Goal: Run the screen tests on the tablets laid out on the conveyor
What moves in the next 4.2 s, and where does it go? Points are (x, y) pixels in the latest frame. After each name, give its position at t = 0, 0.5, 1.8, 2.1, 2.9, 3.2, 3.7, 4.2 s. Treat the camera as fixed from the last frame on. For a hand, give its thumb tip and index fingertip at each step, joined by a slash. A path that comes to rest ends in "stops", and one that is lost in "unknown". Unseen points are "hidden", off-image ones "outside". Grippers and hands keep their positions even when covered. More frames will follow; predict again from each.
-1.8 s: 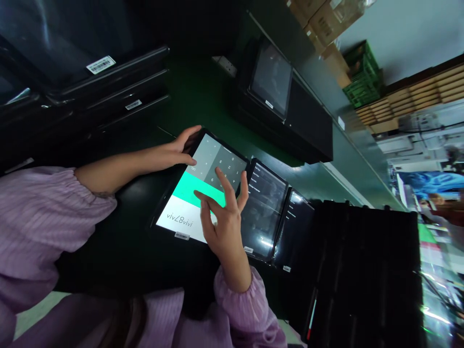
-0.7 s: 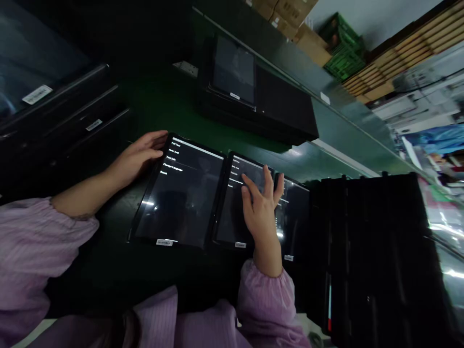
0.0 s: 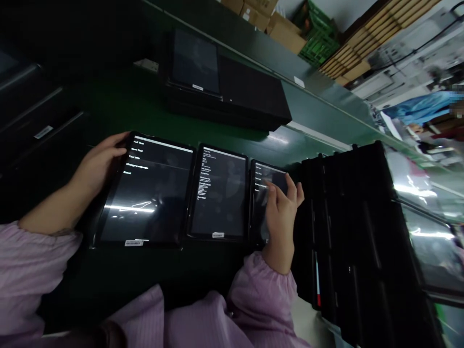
left hand: (126, 149)/(131, 133) (129, 157)/(127, 135) (130, 157)/(128, 135) (125, 152)/(125, 141) (130, 157)/(129, 136) (131, 157)/(130, 138) (130, 158)/(132, 139) (131, 159)/(133, 141)
right hand: (272, 188)/(263, 182) (276, 189)/(267, 180) (293, 195)/(278, 187) (301, 198)/(283, 189) (289, 198)/(274, 217) (285, 197)/(266, 212) (285, 200)/(265, 211) (281, 201)/(261, 211)

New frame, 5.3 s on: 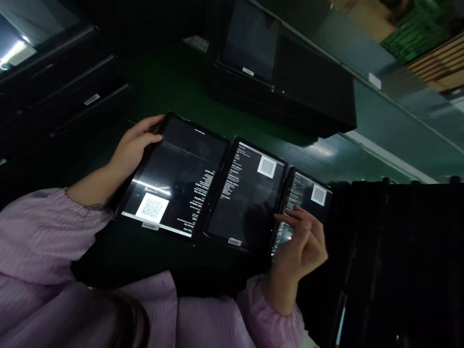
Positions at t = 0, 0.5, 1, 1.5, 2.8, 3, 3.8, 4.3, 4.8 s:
left hand: (163, 138)/(168, 117) (161, 135)/(166, 117) (161, 135)/(166, 117) (162, 135)/(167, 117) (168, 129)/(173, 113) (168, 126)/(172, 112) (165, 122)/(171, 112) (165, 121)/(171, 111) (164, 119)/(171, 107)
right hand: (301, 221)/(273, 215) (210, 220)/(206, 204) (190, 224)/(190, 202) (208, 218)/(207, 203) (216, 217)/(211, 205) (247, 201)/(249, 187) (238, 200)/(230, 198) (289, 200)/(272, 195) (325, 213)/(306, 206)

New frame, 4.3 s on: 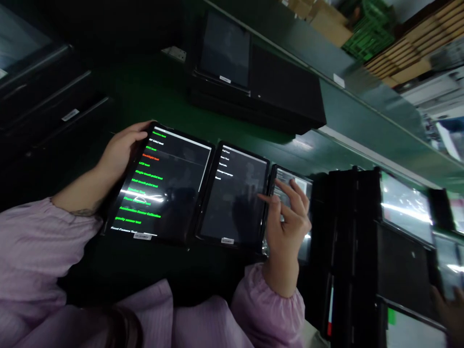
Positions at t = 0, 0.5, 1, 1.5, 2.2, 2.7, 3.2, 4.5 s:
left hand: (149, 132)/(154, 122) (148, 130)/(154, 118) (149, 130)/(156, 118) (146, 130)/(155, 118) stops
right hand: (272, 197)/(258, 194) (306, 205)/(290, 200) (298, 186)/(286, 178) (258, 175)/(249, 165) (299, 186)/(283, 183) (281, 186)/(264, 181) (287, 198)/(270, 196) (285, 203)/(277, 189)

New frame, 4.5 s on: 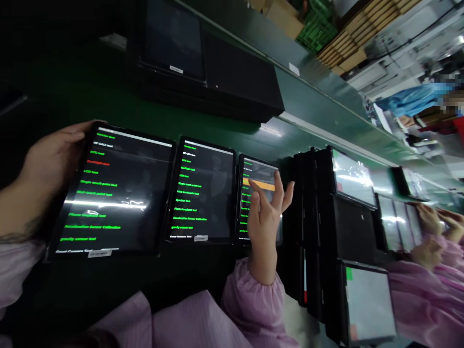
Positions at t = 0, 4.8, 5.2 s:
black tablet with barcode label: hidden (74, 187) (97, 194)
black tablet with barcode label: hidden (278, 207) (267, 210)
right hand: (251, 194)/(244, 181) (285, 262)/(271, 254) (304, 217)/(300, 200)

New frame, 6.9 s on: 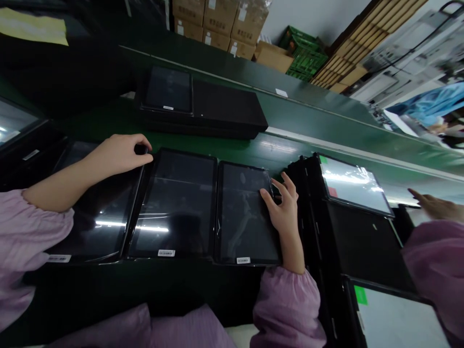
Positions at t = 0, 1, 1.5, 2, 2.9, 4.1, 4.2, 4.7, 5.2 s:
black tablet with barcode label: (98, 205) (76, 204) stops
left hand: (151, 153)/(149, 150) (9, 167)/(34, 159) unknown
right hand: (261, 189)/(267, 180) (202, 183)/(216, 172) (196, 180)/(210, 172) (193, 182)/(210, 172) (188, 237)/(181, 225) (232, 228)/(239, 212) (231, 230)/(234, 214) (204, 249)/(189, 243) (199, 249)/(186, 237)

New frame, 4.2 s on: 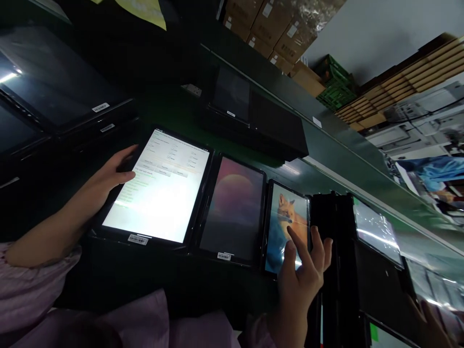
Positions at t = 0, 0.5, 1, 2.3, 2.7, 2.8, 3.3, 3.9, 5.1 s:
right hand: (287, 243)/(288, 229) (266, 256)/(252, 246) (261, 254)/(250, 240) (246, 258)/(232, 255) (248, 248)/(236, 241) (249, 248)/(237, 239) (242, 253)/(226, 251) (246, 244)/(232, 237) (261, 245)/(248, 234)

